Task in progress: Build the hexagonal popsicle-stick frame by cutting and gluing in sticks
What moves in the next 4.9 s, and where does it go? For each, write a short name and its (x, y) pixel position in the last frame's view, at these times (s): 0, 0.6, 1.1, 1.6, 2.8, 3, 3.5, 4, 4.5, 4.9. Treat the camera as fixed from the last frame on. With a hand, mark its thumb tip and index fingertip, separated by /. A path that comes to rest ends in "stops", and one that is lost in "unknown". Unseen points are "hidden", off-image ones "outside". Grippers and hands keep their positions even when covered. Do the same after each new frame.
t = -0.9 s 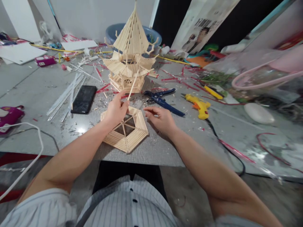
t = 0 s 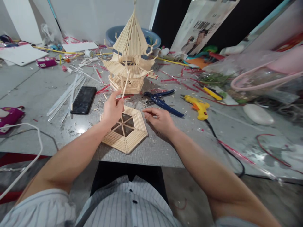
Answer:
long thin wooden stick: (125, 86) (129, 89) (126, 85) (124, 83) (155, 95) (154, 92) (159, 95) (167, 90) (163, 90) (167, 95)
blue pipe cutter: (158, 98) (158, 98) (158, 98) (158, 98) (158, 98) (158, 98) (158, 98) (182, 74) (181, 80) (170, 85)
left hand: (122, 100)/(121, 92) (126, 105)/(128, 96) (123, 102)/(129, 95) (125, 103)/(128, 92) (136, 115)/(138, 115) (135, 114)/(136, 115) (137, 114)/(137, 116) (136, 108)/(136, 110) (136, 108)/(135, 108) (137, 110)/(137, 112)
right hand: (144, 114)/(140, 114) (144, 114)/(140, 114) (144, 114)/(139, 114) (144, 114)/(139, 114) (153, 106)/(151, 106) (164, 104)/(162, 100) (163, 106)/(165, 103) (170, 94)/(172, 97) (165, 101)/(171, 106) (163, 102)/(166, 111)

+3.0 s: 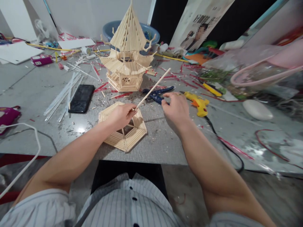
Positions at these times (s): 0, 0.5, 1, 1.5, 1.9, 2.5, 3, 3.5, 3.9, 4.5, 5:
long thin wooden stick: (152, 90) (158, 92) (166, 86) (162, 87) (166, 92) (181, 97) (191, 119) (192, 125) (192, 129) (196, 120) (167, 71)
blue pipe cutter: (156, 95) (157, 95) (181, 70) (180, 75) (170, 80) (169, 91) (166, 91) (173, 86) (197, 87) (193, 88) (188, 84)
left hand: (134, 112)/(135, 113) (135, 112)/(136, 113) (135, 106)/(134, 108) (134, 105)/(133, 106) (136, 108)/(136, 110) (140, 111)/(138, 116) (146, 123)/(146, 126) (148, 130)/(147, 134) (149, 132)/(149, 136) (150, 127)/(147, 131) (141, 109)/(137, 116)
right hand: (163, 101)/(161, 97) (162, 104)/(164, 101) (170, 91)/(171, 94) (164, 98)/(171, 103) (162, 99)/(166, 108) (174, 101)/(155, 101) (163, 104)/(155, 105) (169, 101)/(155, 101) (173, 102)/(164, 98) (168, 110)/(160, 97) (176, 98)/(168, 104)

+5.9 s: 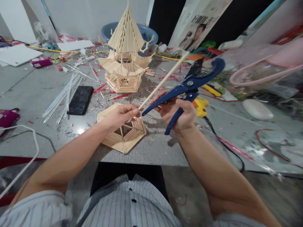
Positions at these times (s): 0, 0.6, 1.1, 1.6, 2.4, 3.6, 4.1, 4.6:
long thin wooden stick: (163, 81) (157, 70) (183, 93) (163, 77) (169, 87) (164, 76) (148, 104) (146, 110)
blue pipe cutter: (189, 86) (156, 93) (145, 103) (145, 102) (152, 101) (154, 98) (173, 90) hidden
left hand: (140, 111)/(139, 117) (139, 108)/(140, 113) (145, 118)/(145, 123) (140, 111)/(139, 117) (147, 116)/(139, 124) (142, 112)/(140, 116) (133, 124)/(128, 126) (132, 125)/(128, 127)
right hand: (174, 99)/(158, 94) (145, 106)/(158, 95) (136, 116)/(152, 94) (137, 121)/(151, 92) (155, 109)/(153, 111) (160, 118)/(151, 112) (167, 108)/(168, 104) unknown

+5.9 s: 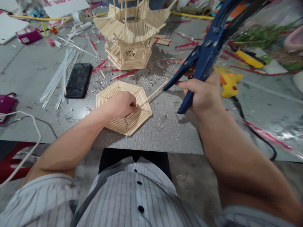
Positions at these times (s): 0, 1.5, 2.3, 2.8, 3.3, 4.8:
long thin wooden stick: (152, 95) (159, 5) (194, 29) (194, 34) (199, 35) (156, 73)
blue pipe cutter: (208, 52) hidden (152, 89) (152, 89) (151, 89) (156, 94)
left hand: (135, 110)/(133, 112) (136, 80)/(136, 85) (140, 87)/(137, 95) (140, 89)/(137, 94) (139, 86)/(137, 91) (134, 89)/(129, 98)

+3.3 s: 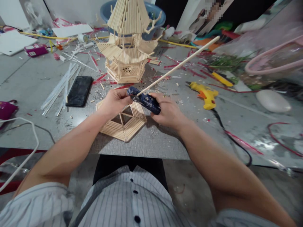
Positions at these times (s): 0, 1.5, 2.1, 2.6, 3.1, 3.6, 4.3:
long thin wooden stick: (176, 67) (149, 89) (148, 89) (147, 90) (167, 77) stops
blue pipe cutter: (145, 101) (150, 105) (150, 105) (149, 105) (149, 104) (153, 102) (160, 78)
short wooden stick piece: hidden hidden hidden hidden (133, 98) (130, 97) (141, 98)
left hand: (135, 98)/(133, 102) (131, 100)/(126, 108) (128, 100)/(126, 105) (128, 100)/(126, 105) (128, 100)/(126, 104) (128, 99)/(127, 103) (138, 102)/(138, 107)
right hand: (152, 114)/(144, 95) (146, 113)/(151, 113) (145, 112)/(150, 114) (144, 112)/(150, 114) (143, 110)/(150, 113) (148, 104)/(150, 111) (143, 96)/(144, 93)

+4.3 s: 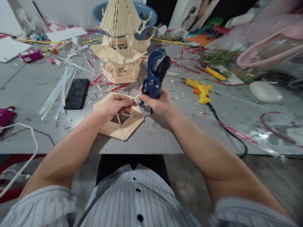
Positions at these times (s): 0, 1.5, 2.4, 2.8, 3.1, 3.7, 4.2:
blue pipe cutter: (154, 77) (144, 92) (143, 93) stops
flat hexagonal stick frame: (119, 115) (119, 115) (119, 115) (120, 115) (125, 114) stops
short wooden stick piece: (137, 97) (129, 116) (128, 116) (130, 116) (130, 121) stops
left hand: (134, 101)/(135, 106) (128, 118)/(124, 123) (127, 117)/(124, 123) (128, 118)/(127, 121) (128, 121)/(127, 124) (126, 119)/(125, 122) (125, 120)/(126, 124)
right hand: (139, 95)/(140, 92) (144, 102)/(144, 89) (143, 103)/(141, 89) stops

